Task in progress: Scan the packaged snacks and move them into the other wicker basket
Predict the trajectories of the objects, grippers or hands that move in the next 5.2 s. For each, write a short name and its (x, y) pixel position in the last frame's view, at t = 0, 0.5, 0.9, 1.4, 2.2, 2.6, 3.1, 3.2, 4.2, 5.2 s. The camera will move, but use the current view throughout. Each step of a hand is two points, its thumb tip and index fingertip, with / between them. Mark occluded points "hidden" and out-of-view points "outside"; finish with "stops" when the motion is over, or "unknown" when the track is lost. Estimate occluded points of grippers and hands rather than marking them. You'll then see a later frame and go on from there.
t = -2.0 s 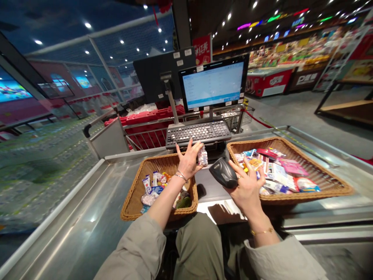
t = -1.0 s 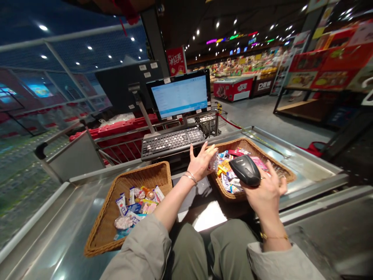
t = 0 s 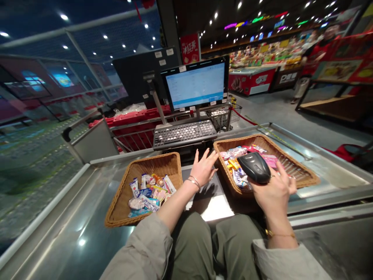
black handheld barcode scanner: (255, 167) (225, 164) (208, 162) (204, 166) (207, 167) (207, 168) (206, 168) (206, 168) (200, 173) (198, 175)
flat blue and red snack packet: (146, 192) (146, 192) hidden hidden hidden (155, 177) (172, 171) (175, 170) (177, 158) (179, 159)
left hand: (216, 169)/(219, 155) (187, 176)/(188, 160) (160, 179)/(161, 164) (159, 193)/(151, 189) (152, 192)/(147, 187) (151, 181)/(156, 175) (163, 176)/(169, 171) (167, 176)/(172, 171) (169, 168)/(175, 159) (173, 168)/(177, 160)
right hand: (249, 174)/(255, 168) (220, 170)/(226, 163) (206, 170)/(209, 162) (202, 174)/(206, 168) (206, 175)/(209, 168) (206, 175)/(208, 169) (206, 176)/(207, 168) (206, 176)/(207, 168) (201, 179)/(201, 171) (202, 182)/(198, 174)

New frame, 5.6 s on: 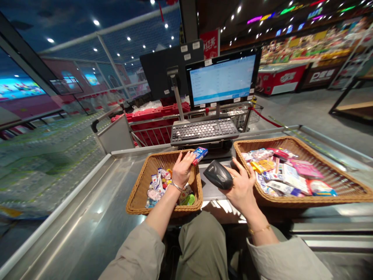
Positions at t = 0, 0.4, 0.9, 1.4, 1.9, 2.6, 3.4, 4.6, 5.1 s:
black handheld barcode scanner: (219, 174) (226, 173) (265, 172) (310, 174) (342, 181) (336, 180) (243, 155) (228, 163) (228, 164)
flat blue and red snack packet: (199, 155) (202, 155) (225, 152) (259, 154) (278, 152) (294, 166) stops
left hand: (192, 163)/(197, 155) (194, 164)/(200, 156) (217, 160)/(225, 152) (248, 161)/(258, 153) (267, 159)/(278, 150) (274, 172)/(270, 151) (192, 173)/(194, 162) (175, 185)/(170, 175) (178, 187)/(179, 168)
right hand: (223, 181)/(218, 174) (228, 180)/(227, 170) (260, 179)/(265, 170) (297, 181)/(305, 180) (324, 183)/(337, 182) (318, 183)/(328, 185) (236, 164)/(242, 161) (228, 172)/(229, 167) (227, 172)/(228, 168)

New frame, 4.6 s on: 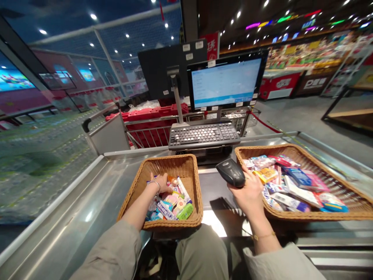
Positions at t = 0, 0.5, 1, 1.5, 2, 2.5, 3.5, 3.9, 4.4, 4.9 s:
black handheld barcode scanner: (231, 173) (231, 173) (230, 174) (221, 178) (220, 180) (221, 182) (224, 181) (251, 181) (314, 187) (365, 200)
small clear-wrapped pinkish snack: hidden (176, 184) (186, 177) (192, 165) (199, 163) (200, 163) (202, 162) (217, 161) (246, 166) (281, 170)
left hand: (172, 192)/(167, 181) (175, 195)/(177, 174) (186, 186)/(187, 166) (192, 173)/(192, 152) (198, 171)/(201, 150) (200, 172)/(201, 150) (202, 173)/(203, 149) (217, 172)/(220, 147) (247, 174)/(256, 151) (276, 174)/(287, 159)
right hand: (231, 182)/(232, 177) (230, 182)/(231, 178) (228, 183)/(229, 178) (223, 186)/(223, 177) (226, 187)/(224, 182) (227, 189)/(224, 184) (230, 189)/(228, 183) (257, 191)/(255, 183) (309, 196)/(316, 188) (350, 204)/outside

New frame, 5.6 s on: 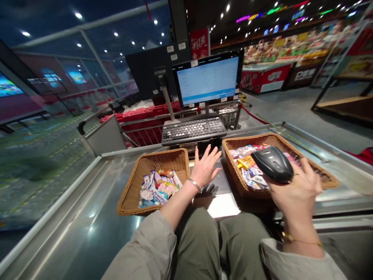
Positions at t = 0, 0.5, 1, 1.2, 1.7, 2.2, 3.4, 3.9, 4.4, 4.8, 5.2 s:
black handheld barcode scanner: (273, 164) (217, 155) (210, 163) (210, 164) (210, 164) (212, 164) (204, 168) stops
long orange snack packet: (165, 173) hidden hidden hidden (177, 179) (176, 176) (180, 156) (185, 155) (186, 154) stops
left hand: (221, 168)/(222, 153) (162, 168)/(163, 157) (176, 172)/(181, 170) (179, 179)/(181, 176) (178, 172)/(179, 174) (174, 177)/(172, 171) (176, 163)/(174, 153) (182, 162)/(179, 152) (182, 162)/(180, 151) (183, 160)/(181, 150) (185, 160)/(181, 149)
right hand: (265, 171)/(275, 159) (213, 164)/(218, 156) (209, 170)/(211, 163) (210, 171)/(211, 165) (210, 172)/(211, 164) (211, 171)/(212, 164) (208, 175)/(208, 172) stops

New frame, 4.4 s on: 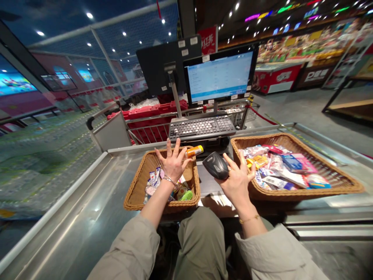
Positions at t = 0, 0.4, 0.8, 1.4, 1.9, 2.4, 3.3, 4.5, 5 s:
black handheld barcode scanner: (216, 166) (216, 165) (216, 166) (240, 164) (266, 164) (306, 168) (316, 171) (223, 158) (220, 161)
long orange snack packet: (194, 151) (195, 150) (196, 149) (213, 147) (236, 144) (261, 147) (286, 178) stops
left hand: (189, 158)/(188, 148) (191, 157)/(189, 147) (193, 157)/(189, 146) (207, 154)/(205, 142) (230, 153)/(227, 139) (245, 151)/(249, 141) (253, 160)/(251, 144) (168, 184)/(170, 171) (167, 201)/(177, 194)
right hand: (220, 172)/(219, 170) (219, 171)/(218, 168) (219, 172)/(218, 169) (240, 171)/(242, 172) (264, 172)/(269, 165) (298, 174)/(310, 167) (305, 175)/(327, 167) (221, 165)/(224, 160) (219, 169)/(222, 165)

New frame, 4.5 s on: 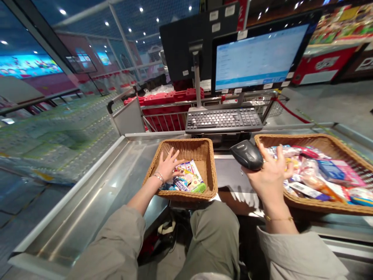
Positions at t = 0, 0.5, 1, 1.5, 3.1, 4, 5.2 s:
black handheld barcode scanner: (247, 155) (243, 158) (244, 159) (245, 159) (246, 159) (234, 163) (228, 165)
slim white and blue snack packet: hidden hidden hidden (188, 165) (196, 169) (199, 147) (211, 144)
left hand: (182, 174)/(184, 161) (180, 189)/(190, 184) (186, 189)/(193, 187) (189, 171)/(195, 164) (190, 175)/(188, 174) (184, 152)/(191, 145) (195, 152)/(202, 143)
right hand: (245, 163)/(248, 157) (241, 166)/(244, 163) (241, 166)/(244, 166) (243, 167)/(245, 162) (244, 168)/(246, 164) (236, 170)/(235, 167) (229, 171)/(231, 168)

